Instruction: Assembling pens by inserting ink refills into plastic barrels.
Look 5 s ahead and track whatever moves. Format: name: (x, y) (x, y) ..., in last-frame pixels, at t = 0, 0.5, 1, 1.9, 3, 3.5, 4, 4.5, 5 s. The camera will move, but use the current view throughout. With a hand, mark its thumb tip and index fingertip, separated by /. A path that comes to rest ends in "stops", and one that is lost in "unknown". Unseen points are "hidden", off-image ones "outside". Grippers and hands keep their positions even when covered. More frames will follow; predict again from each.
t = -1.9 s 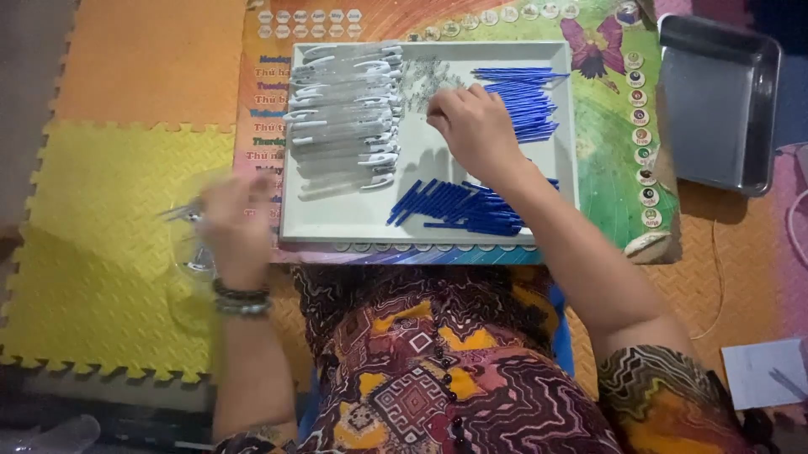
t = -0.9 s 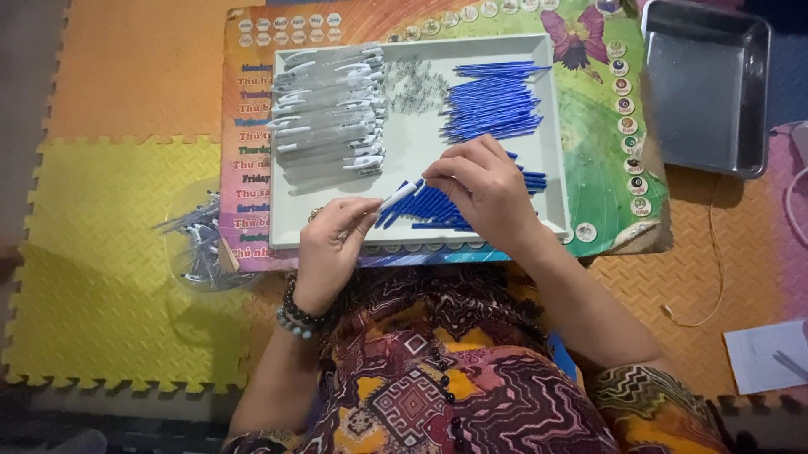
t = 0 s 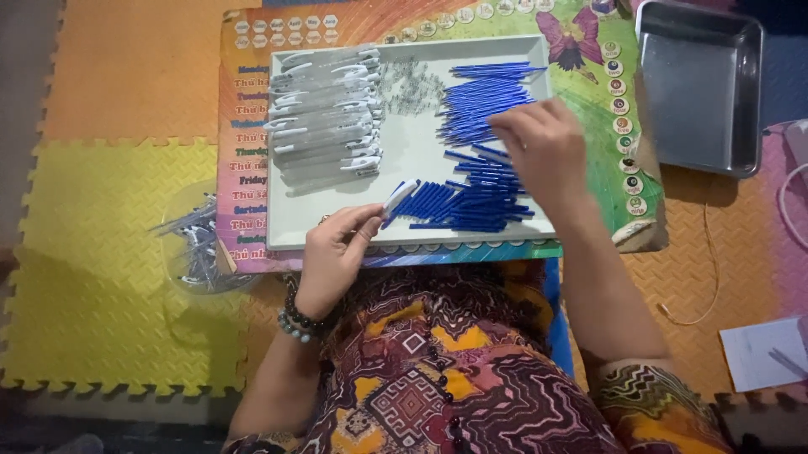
clear pen barrel with white clip: (384, 211) (379, 209) (380, 208) (389, 214) (390, 213) (405, 225) (408, 223) stops
thin blue ink refill: hidden (483, 141) (480, 140) (447, 167) hidden hidden hidden hidden hidden
left hand: (376, 217)/(383, 206) (371, 215)/(377, 204) (373, 215)/(378, 202) (381, 220)/(388, 209) (383, 222)/(389, 211) (399, 234)/(404, 219) (401, 233)/(404, 218) (402, 233)/(405, 218) (411, 237)/(412, 222)
right hand: (492, 125)/(489, 120) (502, 135)/(510, 130) (502, 135)/(510, 130) (464, 143)/(452, 151) (464, 165)/(458, 161) (454, 166)/(460, 148) (445, 161)/(441, 148) (445, 150)/(439, 143) (435, 152)/(431, 141)

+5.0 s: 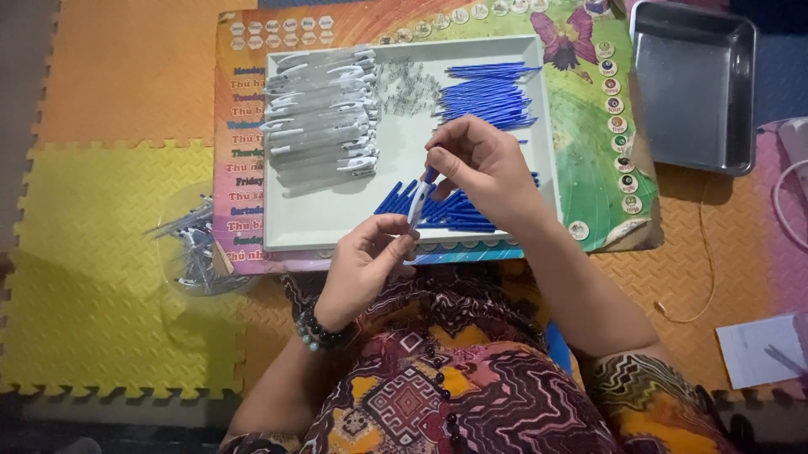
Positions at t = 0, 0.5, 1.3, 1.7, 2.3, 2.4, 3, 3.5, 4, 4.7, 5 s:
clear pen barrel with white clip: (412, 224) (409, 222) (411, 230) (407, 227) (181, 250) hidden hidden hidden hidden hidden hidden
clear pen barrel with white clip: hidden hidden hidden hidden (332, 174) (332, 174) (329, 169) (351, 187) (375, 199) (383, 208) (386, 207)
thin blue ink refill: hidden (494, 142) (494, 142) (494, 142) (494, 142) (494, 142) (494, 142) (494, 142) (494, 142) (489, 145) (472, 153)
blue plastic plunger tube: (429, 177) (420, 184) (421, 194) (416, 190) hidden hidden hidden hidden hidden hidden hidden
small metal spring: hidden hidden hidden hidden hidden hidden (423, 120) (419, 140) (414, 171) hidden hidden
left hand: (409, 237)/(410, 222) (404, 235)/(407, 220) (405, 245)/(405, 231) (402, 241)/(402, 226) (177, 268)/(176, 261) (187, 262)/(184, 256) (326, 184)/(330, 162) (355, 190)/(360, 182) (375, 206)/(381, 193) (379, 216)/(384, 204) (381, 214)/(385, 201)
right hand: (433, 152)/(429, 141) (428, 166)/(419, 168) (429, 184)/(423, 183) (425, 179)/(422, 182) (446, 115)/(444, 113) (436, 112)/(437, 109) (424, 122)/(430, 116) (427, 140)/(427, 138) (425, 166)/(421, 165) (516, 147)/(519, 142) (500, 142)/(501, 141)

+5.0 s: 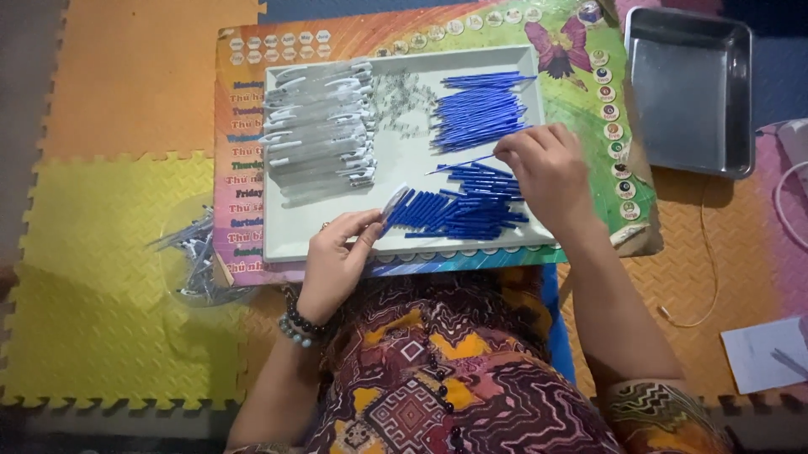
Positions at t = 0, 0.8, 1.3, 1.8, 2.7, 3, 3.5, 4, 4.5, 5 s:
clear pen barrel with white clip: (383, 217) (387, 222) (382, 220) (385, 219) (409, 233) (405, 231) (403, 232) (402, 235) (170, 242) hidden
thin blue ink refill: (467, 161) (439, 176) hidden hidden hidden hidden hidden hidden hidden hidden
blue plastic plunger tube: hidden (454, 168) (456, 168) (429, 185) (427, 185) (420, 187) (413, 198) (411, 200) hidden hidden
left hand: (378, 224)/(382, 211) (383, 227)/(390, 216) (376, 225)/(383, 212) (379, 227)/(384, 214) (408, 248)/(408, 229) (405, 246)/(406, 230) (405, 247)/(403, 231) (400, 251)/(399, 237) (174, 258)/(169, 245) (225, 188)/(220, 182)
right hand: (496, 150)/(497, 149) (457, 143)/(462, 147) (457, 162)/(466, 163) (435, 180)/(430, 174) (434, 168)/(429, 159) (427, 176)/(420, 172) (422, 194)/(418, 191) (419, 198)/(416, 197) (437, 122)/(437, 121) (429, 134)/(429, 129)

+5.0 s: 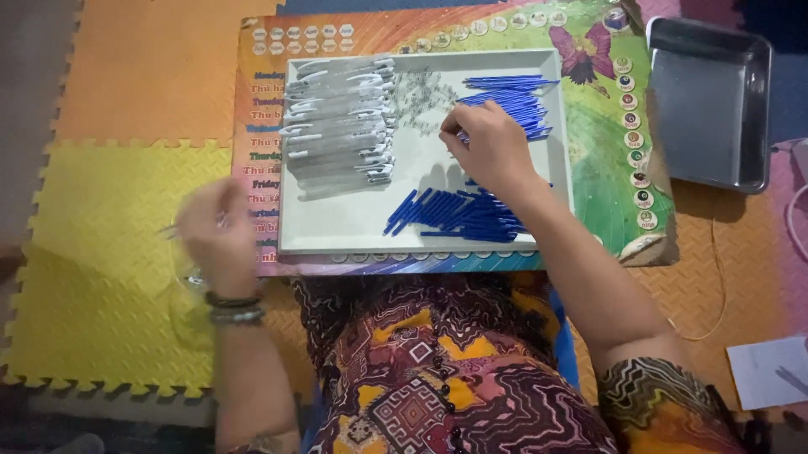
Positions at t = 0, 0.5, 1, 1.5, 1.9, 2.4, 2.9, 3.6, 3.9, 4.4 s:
clear pen barrel with white clip: hidden (341, 193) (389, 213) (392, 221) (386, 214) (395, 214) (398, 219) (407, 226) (394, 219) (402, 208)
thin blue ink refill: hidden hidden hidden hidden hidden (491, 156) (460, 177) (417, 216) (406, 203) (405, 196)
small metal spring: (441, 134) (460, 156) (437, 185) (428, 194) hidden hidden hidden hidden hidden hidden
left hand: (244, 181)/(239, 175) (345, 202)/(345, 196) (383, 218)/(390, 206) (392, 224)/(397, 213) (389, 221)/(388, 200) (397, 228)/(395, 209) (397, 229)/(396, 211) (410, 237)/(409, 218) (398, 230)/(395, 212) (402, 233)/(395, 201)
right hand: (448, 136)/(448, 130) (469, 158)/(468, 152) (445, 182)/(443, 179) (440, 190)/(433, 188) (510, 153)/(517, 151) (512, 156)/(518, 149) (484, 161)/(478, 158) (471, 175)/(444, 155) (486, 179)/(489, 176) (477, 191)/(478, 181)

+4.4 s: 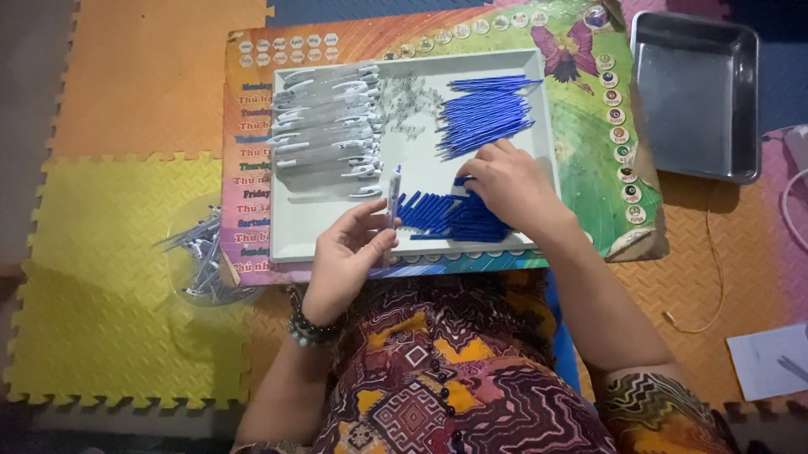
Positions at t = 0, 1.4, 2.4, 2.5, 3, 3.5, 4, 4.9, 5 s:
clear pen barrel with white clip: (393, 208) (387, 222) (395, 215) (400, 214) (404, 222) (409, 219) (402, 226) (416, 227) (416, 227)
thin blue ink refill: (395, 195) (533, 81) (461, 139) (456, 144) (441, 164) hidden hidden hidden hidden
blue plastic plunger tube: (471, 180) (538, 96) (515, 110) (512, 112) (466, 161) (444, 162) (435, 192) (436, 178) (434, 178)
left hand: (394, 233)/(386, 201) (383, 212)/(395, 194) (398, 241)/(394, 199) (398, 242)/(398, 198) (402, 239)/(410, 201) (403, 236)/(406, 200) (390, 235)/(407, 204) (400, 244)/(414, 214) (402, 244)/(414, 212)
right hand: (470, 189)/(470, 178) (550, 66)/(566, 57) (516, 99)/(537, 82) (513, 99)/(534, 85) (460, 144)/(465, 123) (441, 157)/(440, 135) (441, 195)/(434, 190) (439, 161)/(445, 145) (435, 162)/(437, 153)

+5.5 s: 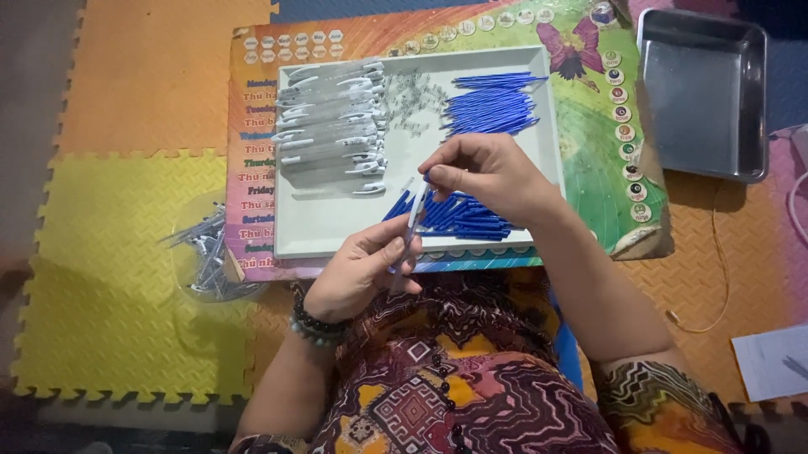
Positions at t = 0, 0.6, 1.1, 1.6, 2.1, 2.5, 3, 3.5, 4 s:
clear pen barrel with white clip: (410, 227) (276, 227) (201, 256) hidden hidden hidden hidden hidden hidden
clear pen barrel with white clip: (338, 190) (338, 190) (338, 190) (332, 198) (350, 213) (394, 237) (397, 241) (405, 244) (401, 239)
small metal spring: hidden hidden hidden (413, 149) (434, 155) (410, 187) (414, 200) (425, 206) hidden
left hand: (403, 238)/(418, 212) (287, 232)/(292, 198) (204, 273)/(202, 263) (340, 209)/(346, 190) (364, 212)/(369, 193) (399, 238)/(401, 215) (404, 240)/(408, 217) (410, 246)/(414, 225) (407, 237)/(411, 218)
right hand: (432, 174)/(426, 173) (466, 139)/(462, 129) (420, 173)/(421, 178) (441, 163)/(417, 152) (440, 165)/(441, 154) (415, 189)/(422, 177) (424, 201)/(423, 197) (436, 203)/(431, 202) (478, 171)/(469, 170)

